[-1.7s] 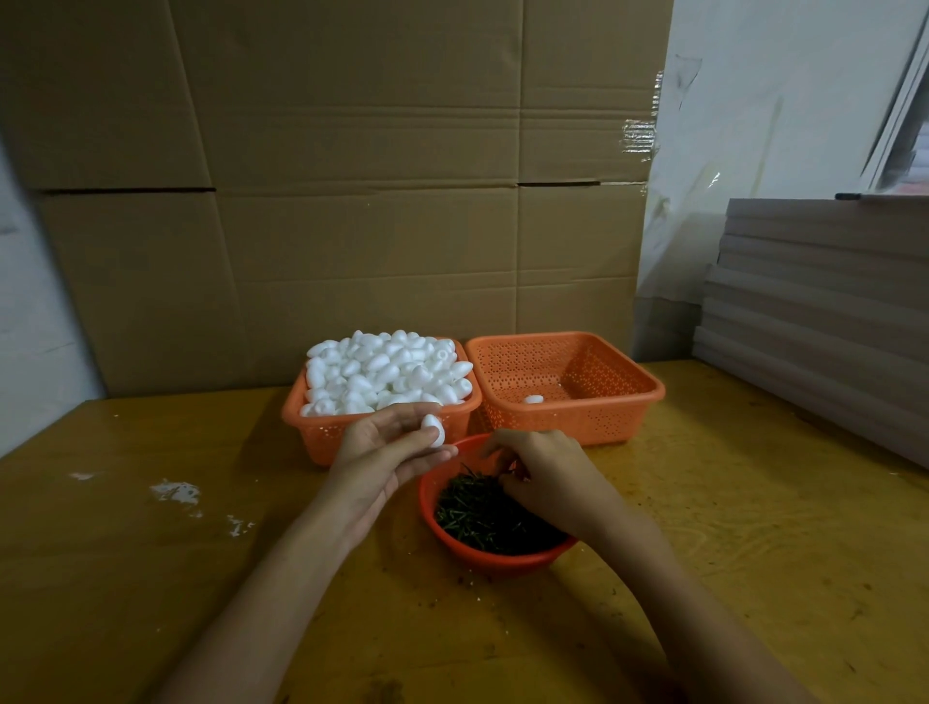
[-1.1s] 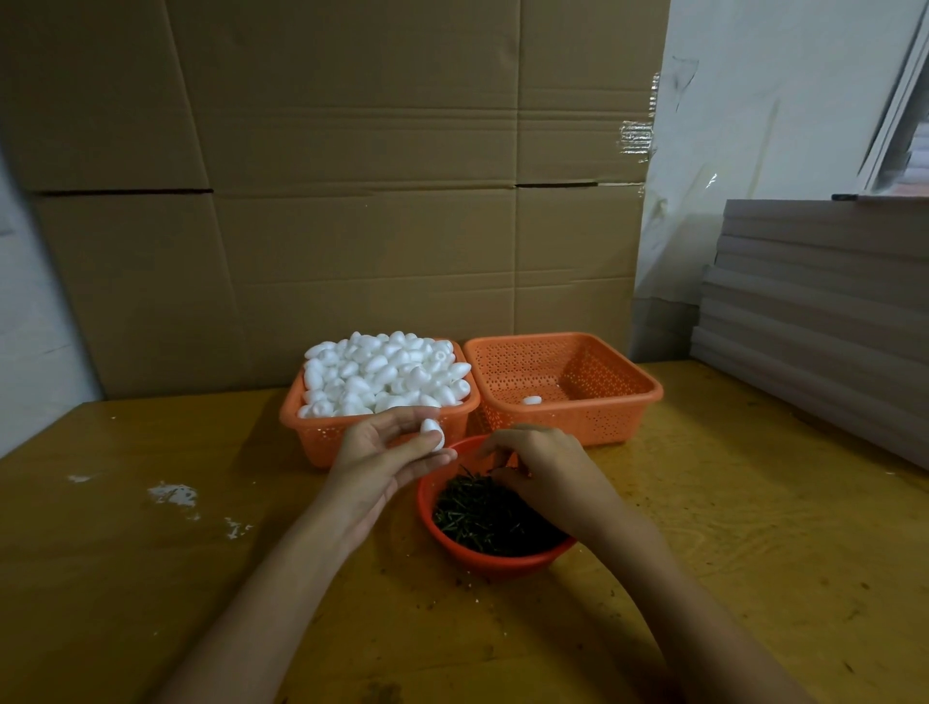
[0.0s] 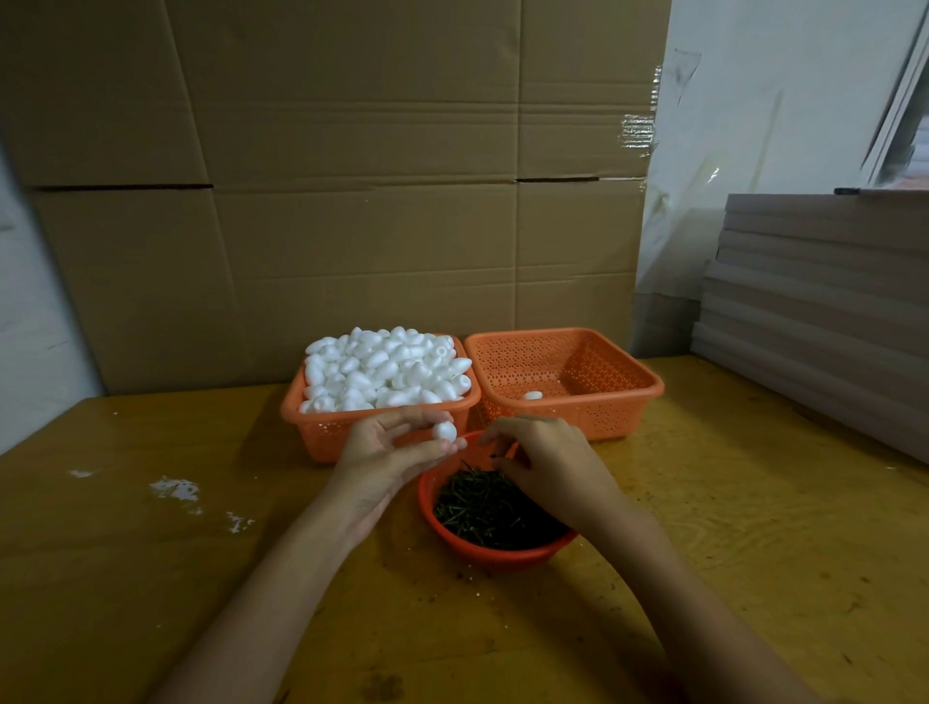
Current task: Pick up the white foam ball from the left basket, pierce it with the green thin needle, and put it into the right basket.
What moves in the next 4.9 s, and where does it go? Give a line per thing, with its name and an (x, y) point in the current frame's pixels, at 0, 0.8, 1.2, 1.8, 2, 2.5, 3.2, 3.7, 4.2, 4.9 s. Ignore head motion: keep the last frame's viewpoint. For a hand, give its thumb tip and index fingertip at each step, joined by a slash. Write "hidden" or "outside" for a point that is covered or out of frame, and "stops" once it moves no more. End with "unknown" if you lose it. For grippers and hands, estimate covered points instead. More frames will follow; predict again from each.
thin green needle: hidden hidden hidden hidden hidden (483, 426) (463, 422) (466, 421) (463, 431) (463, 434)
left hand: (456, 447)/(451, 418) (461, 455)/(455, 424) (461, 442)/(456, 424) (454, 437)/(446, 411) (451, 433)/(453, 408) (436, 417)/(444, 401) (433, 416)/(442, 398) (440, 417)/(454, 407) (451, 426)/(458, 408) (456, 431)/(458, 414)
right hand: (500, 458)/(480, 439) (498, 457)/(485, 446) (492, 460)/(486, 453) (489, 448)/(489, 443) (487, 442)/(490, 437) (492, 424)/(495, 414) (485, 424)/(482, 414) (485, 423)/(483, 414) (480, 433)/(477, 426) (473, 439)/(470, 429)

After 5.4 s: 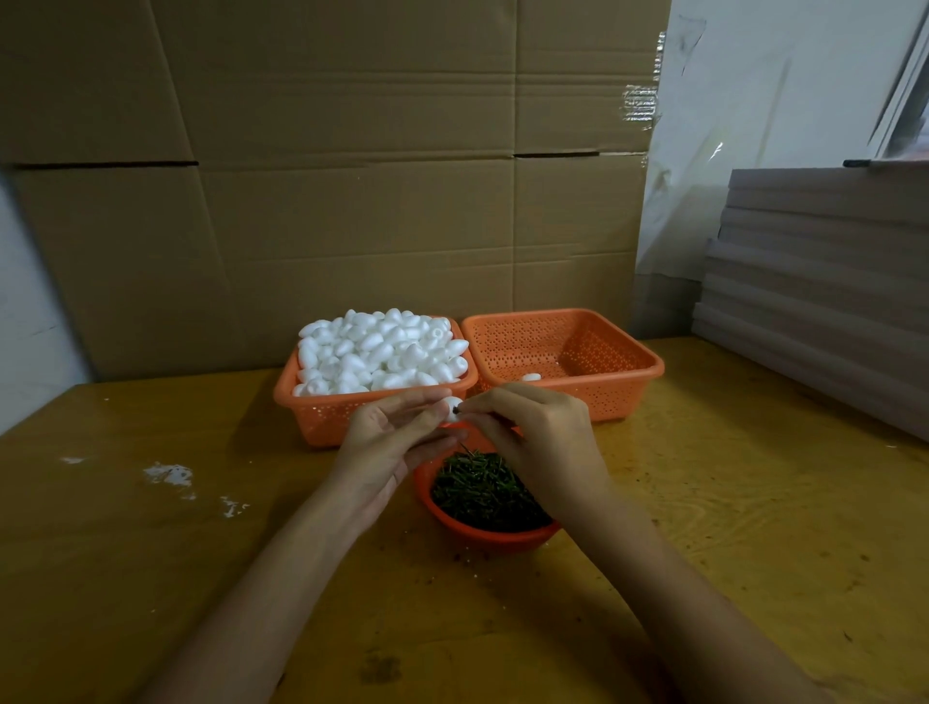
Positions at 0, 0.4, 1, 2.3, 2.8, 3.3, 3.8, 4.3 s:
white foam ball: (450, 408) (445, 411) (442, 405) (446, 401) (454, 399) (455, 398) (455, 397) (506, 354)
thin green needle: (457, 411) (458, 414) (461, 414) (461, 416) (462, 416) (464, 417) (464, 416) (520, 368)
left hand: (448, 406)/(453, 389) (447, 407)/(450, 391) (451, 411)/(445, 392) (457, 412)/(448, 377) (461, 412)/(452, 374) (462, 411)/(451, 375) (454, 405)/(445, 379) (436, 392)/(431, 376)
right hand: (474, 412)/(469, 407) (473, 414)/(478, 411) (469, 419)/(474, 414) (463, 421)/(467, 423) (464, 423)/(464, 431) (463, 425)/(468, 428) (467, 419)/(468, 420) (523, 376)/(524, 369)

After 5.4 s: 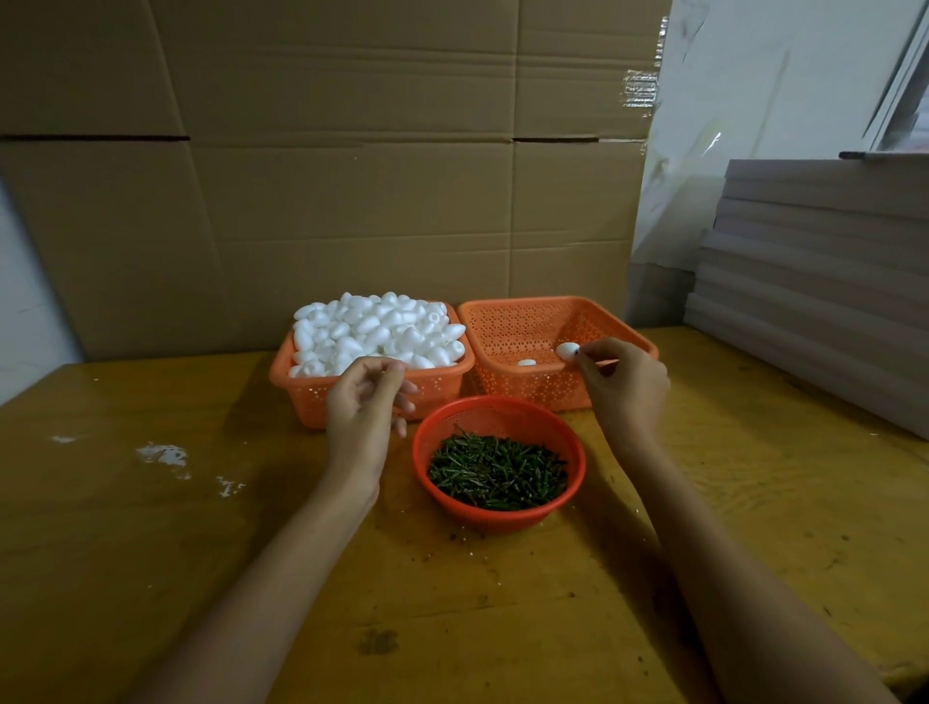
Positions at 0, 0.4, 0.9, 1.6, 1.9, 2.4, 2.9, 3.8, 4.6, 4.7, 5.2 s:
left hand: (398, 366)/(403, 376) (397, 366)/(404, 373) (392, 369)/(400, 379) (385, 392)/(356, 373) (376, 380)/(349, 380) (343, 373)/(345, 349) (348, 354)/(352, 331) (438, 384)/(435, 363) (450, 395)/(453, 366) stops
right hand: (577, 352)/(578, 352) (583, 357)/(581, 344) (512, 366)/(523, 376) (465, 458)/(477, 458) (465, 460)/(477, 459) (464, 461)/(477, 462) (472, 475)/(469, 468) (479, 401)/(492, 397) stops

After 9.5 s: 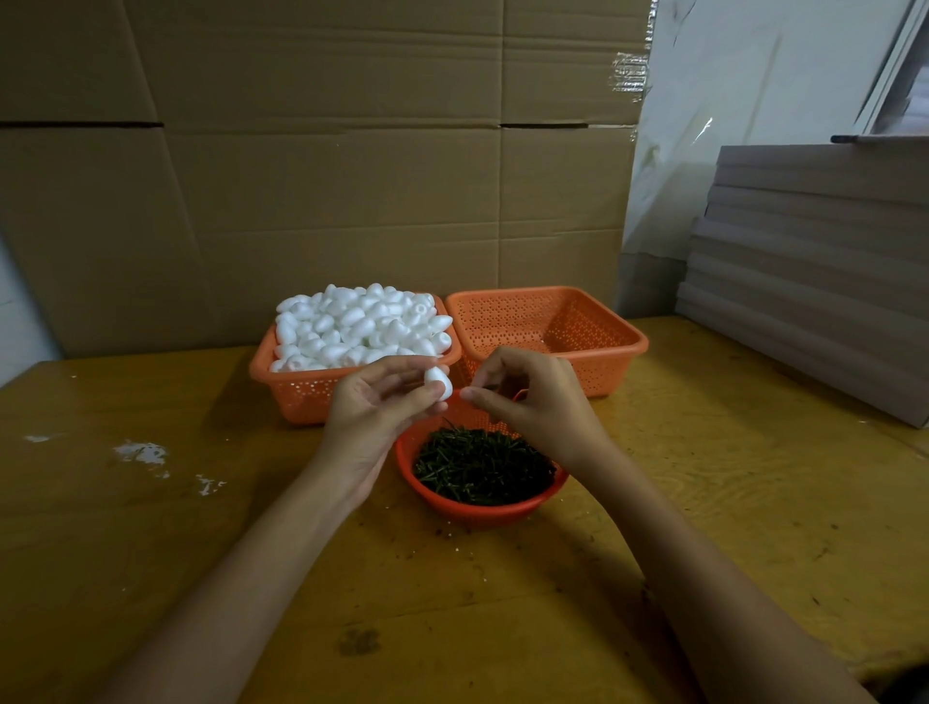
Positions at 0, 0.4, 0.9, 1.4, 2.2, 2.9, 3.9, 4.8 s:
right hand: (465, 394)/(477, 389) (464, 396)/(478, 391) (463, 398)/(478, 394) (464, 397)/(477, 391) (464, 397)/(476, 392) (464, 397)/(476, 393) (466, 393)/(472, 388) (475, 380)/(463, 370)

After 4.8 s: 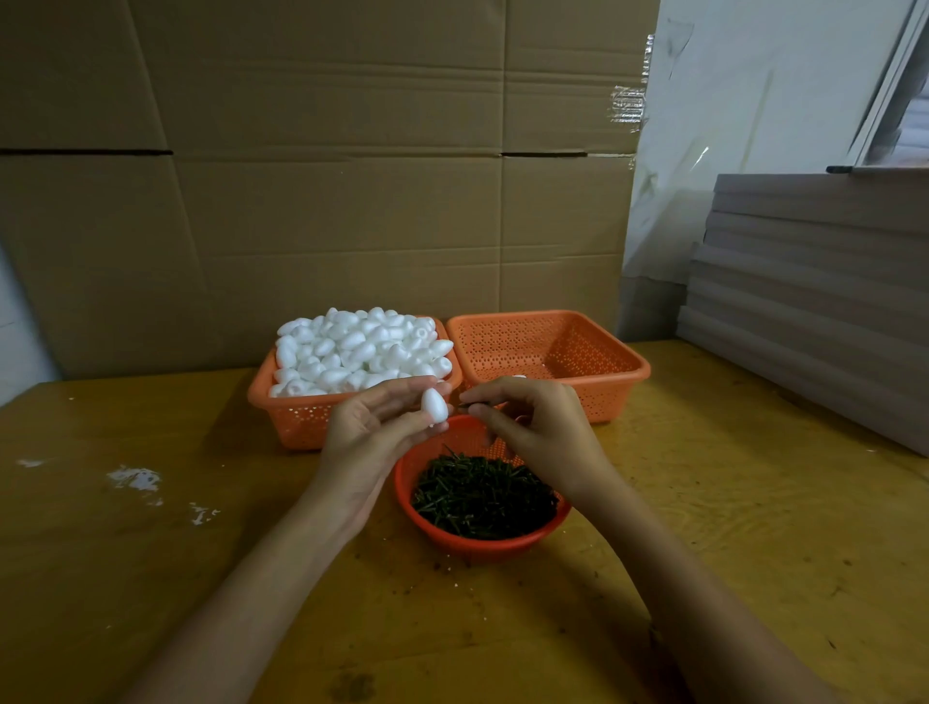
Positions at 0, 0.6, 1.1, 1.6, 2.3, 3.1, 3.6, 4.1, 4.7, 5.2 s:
right hand: (476, 408)/(464, 397) (476, 409)/(470, 397) (477, 408)/(471, 396) (478, 407)/(472, 397) (474, 407)/(469, 400) (477, 405)/(466, 393) (469, 411)/(468, 400) (466, 414)/(466, 406) (455, 426)/(463, 421) (451, 425)/(458, 432)

